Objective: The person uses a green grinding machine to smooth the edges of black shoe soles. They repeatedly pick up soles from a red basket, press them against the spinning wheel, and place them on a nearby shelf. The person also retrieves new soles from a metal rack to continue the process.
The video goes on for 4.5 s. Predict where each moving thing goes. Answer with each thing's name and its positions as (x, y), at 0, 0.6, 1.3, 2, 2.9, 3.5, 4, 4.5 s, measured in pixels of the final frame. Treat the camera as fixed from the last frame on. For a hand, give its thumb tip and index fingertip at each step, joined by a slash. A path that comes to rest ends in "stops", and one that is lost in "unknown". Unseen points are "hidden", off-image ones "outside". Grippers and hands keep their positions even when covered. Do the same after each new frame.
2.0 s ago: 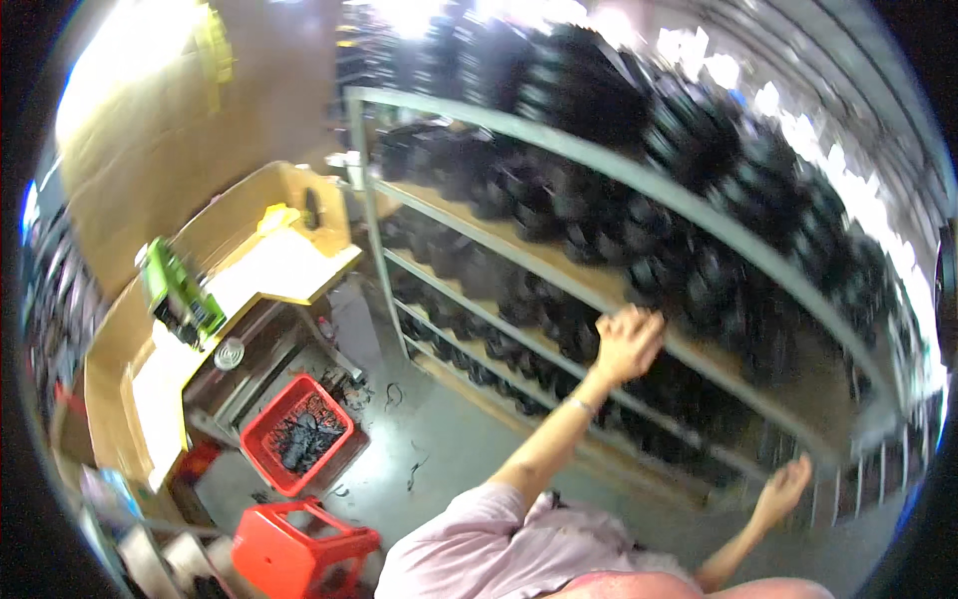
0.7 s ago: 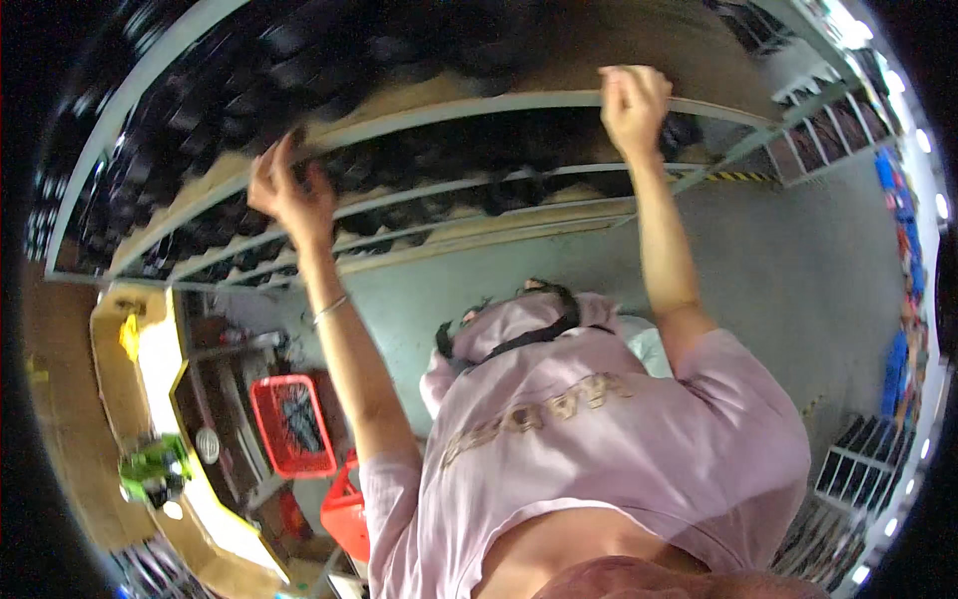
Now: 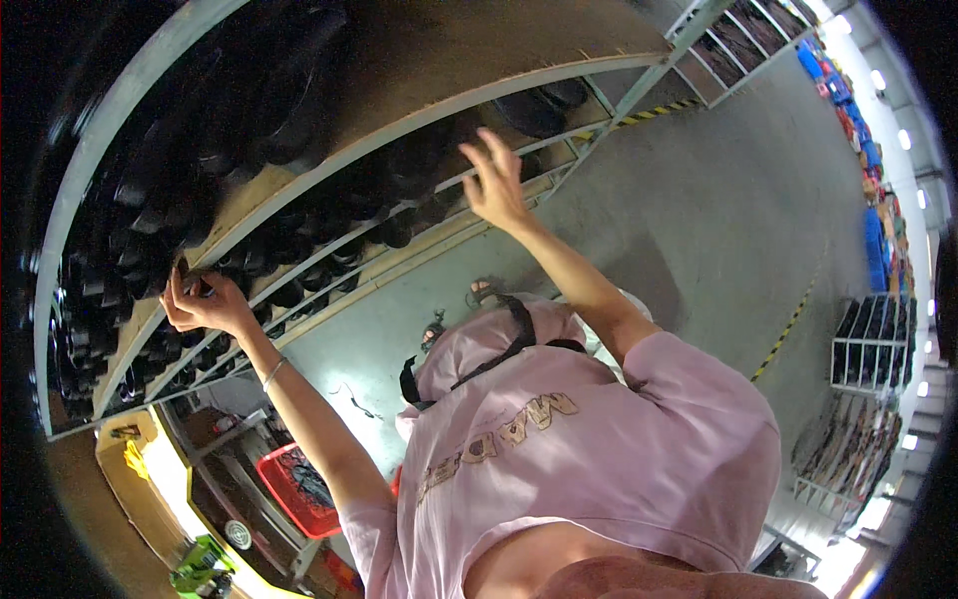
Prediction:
small bunch of black soles: (539, 105) (548, 92) (510, 26) (417, 5) (484, 22) (434, 48) stops
left hand: (201, 277)/(175, 268) (321, 321)/(297, 317) (503, 414)/(500, 414) (490, 397)/(489, 395) (501, 390)/(500, 389) (518, 399)/(515, 399) (499, 430)/(498, 430) (534, 457)/(531, 456)
right hand: (468, 177)/(466, 148) (520, 109)/(528, 89) (554, 74)/(559, 44) (435, 5)/outside (536, 10)/outside (469, 10)/outside (473, 121)/(489, 94) (408, 167)/(425, 124)

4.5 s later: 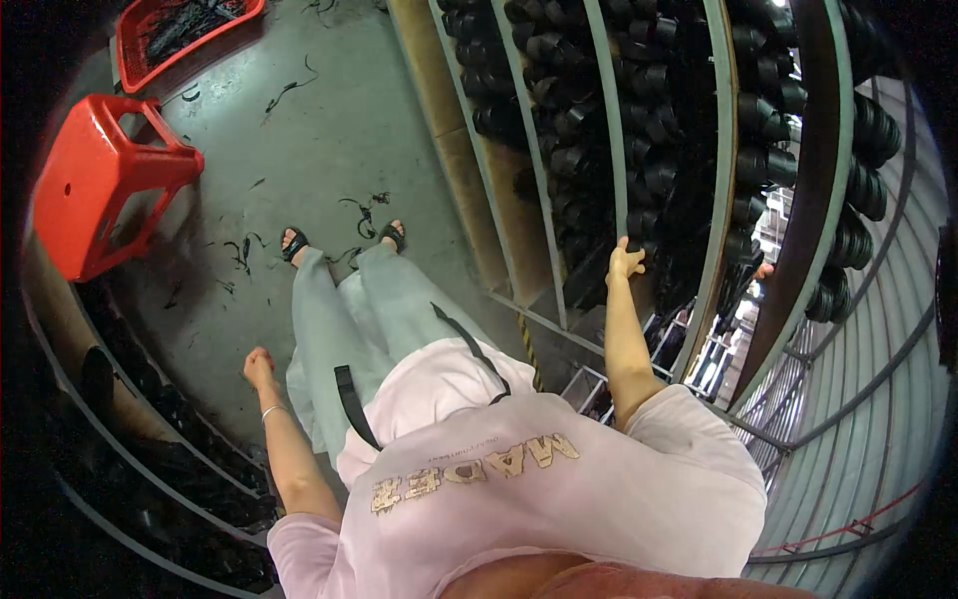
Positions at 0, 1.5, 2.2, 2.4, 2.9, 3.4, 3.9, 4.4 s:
stack of black soles: (497, 123) (497, 123) (497, 123) (497, 123) (503, 106) (501, 125) (419, 87) hidden
left hand: (263, 351)/(262, 346) (316, 328)/(314, 333) (339, 212)/(337, 213) (389, 149)/(383, 150) (496, 83)/(475, 67) (509, 125)/(495, 99) (393, 121)/(364, 84) unknown
right hand: (624, 236)/(644, 251) (513, 196)/(524, 194) (543, 182)/(552, 198) (545, 165)/(549, 182) (507, 128)/(505, 132) (506, 161)/(501, 156) (425, 148)/(434, 132) unknown

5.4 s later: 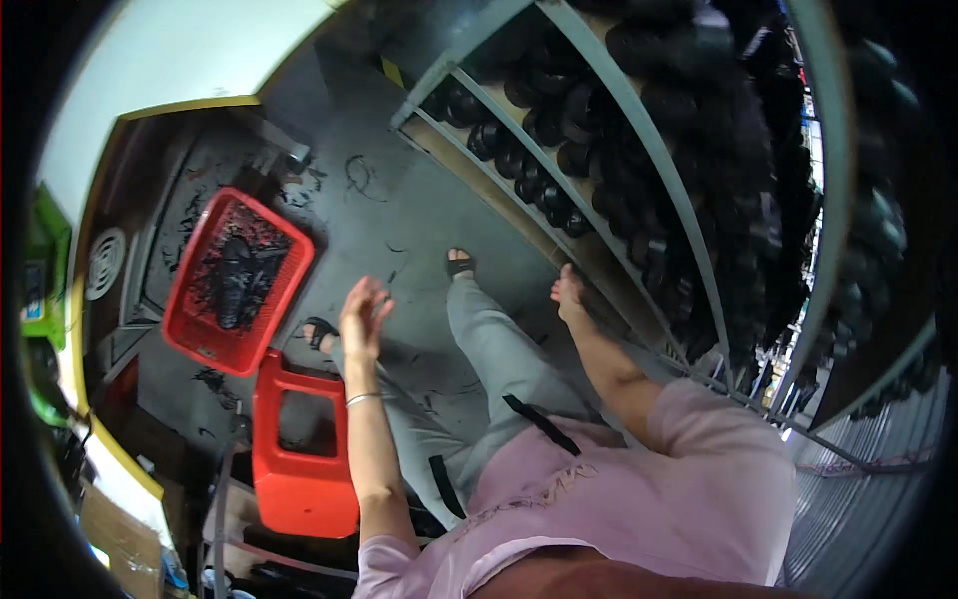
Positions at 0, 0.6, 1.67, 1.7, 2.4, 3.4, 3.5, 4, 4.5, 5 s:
stack of black soles: (566, 210) (561, 197) (368, 350) (342, 368) hidden hidden hidden hidden hidden hidden
stack of black soles: (524, 168) (524, 168) hidden hidden hidden (515, 148) (524, 154) (536, 158) (513, 233) (218, 481)
left hand: (359, 286)/(367, 276) (554, 189)/(537, 187) (403, 427)/(355, 407) (383, 454)/(334, 434) (115, 535)/(110, 526) (501, 135)/(473, 118) (505, 137)/(477, 115) (535, 150)/(504, 139) (495, 280)/(471, 258) (291, 526)/(261, 524)
right hand: (564, 259)/(558, 267) (592, 209)/(583, 208) (457, 366)/(447, 354) (433, 380)/(423, 364) (150, 470)/(139, 450) (553, 173)/(569, 175) (557, 173)/(562, 170) (565, 167)/(556, 165) (545, 282)/(540, 273) (281, 500)/(250, 436)

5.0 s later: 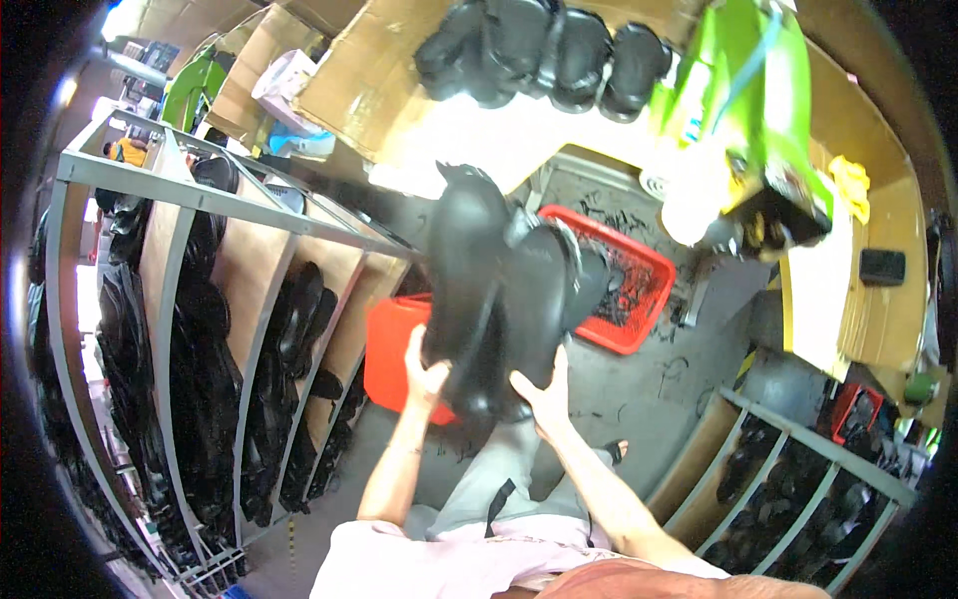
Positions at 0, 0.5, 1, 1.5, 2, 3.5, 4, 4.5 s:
red plastic stool: (398, 352) (398, 352) (398, 352) (398, 352) (398, 352) (430, 355) (433, 351) (503, 414)
stack of black soles: (506, 299) (438, 143) stops
stack of black soles: (757, 443) (757, 443) (757, 443) (754, 438) (736, 462) (428, 122) stops
left hand: (445, 367)/(427, 324) (383, 230)/(395, 229) (650, 430)/(647, 430) (757, 425)/(761, 406) (708, 476)/(706, 454) (444, 371)/(422, 362) (445, 350)/(414, 334) (527, 426)/(502, 391)
right hand: (511, 379)/(552, 343) (485, 243)/(509, 204) (699, 487)/(682, 490) (742, 464)/(739, 452) (717, 503)/(712, 488) (627, 443)/(625, 441) (632, 464)/(634, 461) (610, 496)/(613, 492)

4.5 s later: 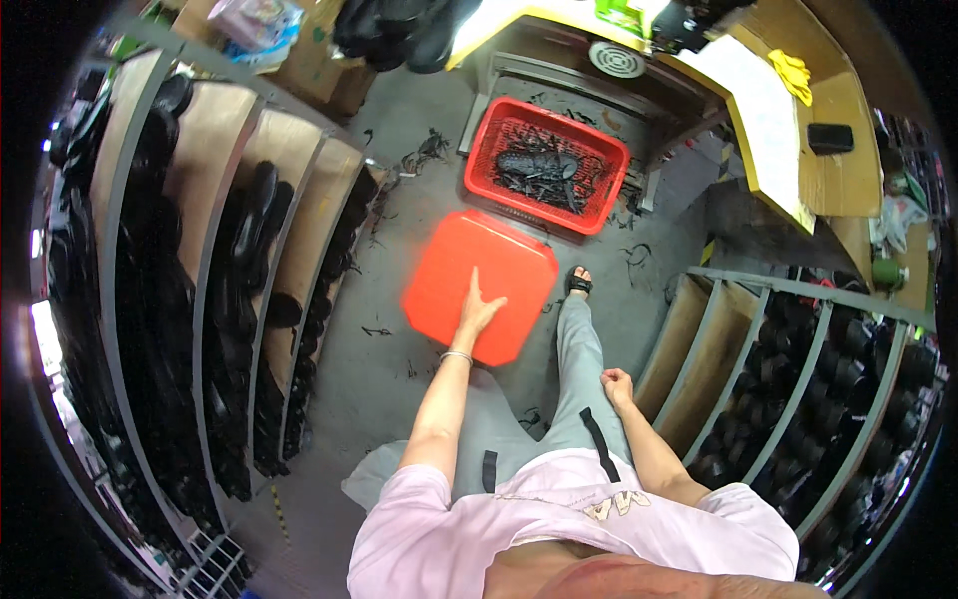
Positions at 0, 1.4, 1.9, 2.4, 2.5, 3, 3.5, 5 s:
red plastic stool: (479, 285) (510, 223) (516, 223) (502, 214) (516, 204) (527, 199) stops
left hand: (505, 300)/(472, 269) (428, 220)/(441, 211) (455, 203)/(455, 200) (459, 192)/(453, 197) (457, 188)/(449, 193) (438, 113)/(430, 94) (466, 88)/(434, 68) (452, 84)/(458, 70)
right hand: (602, 377)/(605, 373) (489, 229)/(501, 235) (482, 216)/(493, 211) (494, 220)/(498, 217) (500, 217)/(502, 221) (540, 212)/(539, 216) (511, 213)/(524, 213) (548, 200)/(552, 195)

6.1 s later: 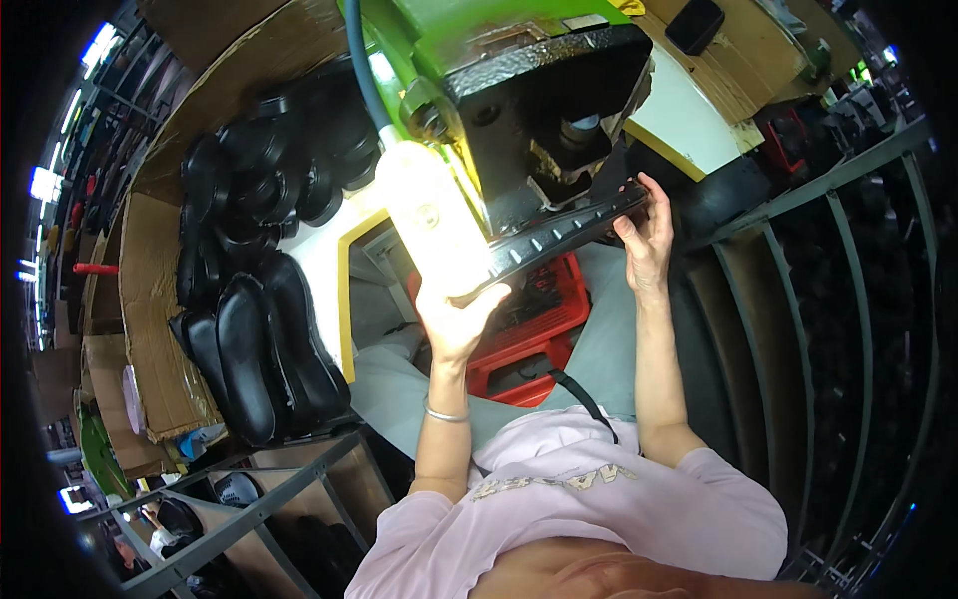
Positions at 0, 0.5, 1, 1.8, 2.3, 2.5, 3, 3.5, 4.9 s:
single black sole: (557, 235) (527, 242) (466, 270) (534, 241) (581, 222) (562, 225) (491, 272) (519, 247) (531, 248)
left hand: (504, 290)/(467, 259) (463, 299)/(425, 272) (400, 322)/(371, 301) (524, 263)/(507, 255) (525, 258)/(500, 234) (486, 274)/(452, 243) (407, 332)/(380, 332) (455, 304)/(419, 293) (540, 260)/(505, 240)
right hand: (615, 218)/(641, 178) (585, 220)/(615, 172) (519, 251)/(551, 201) (533, 260)/(524, 241) (645, 206)/(665, 181) (636, 202)/(662, 167) (548, 259)/(582, 206) (590, 234)/(631, 191) (567, 243)/(572, 222)

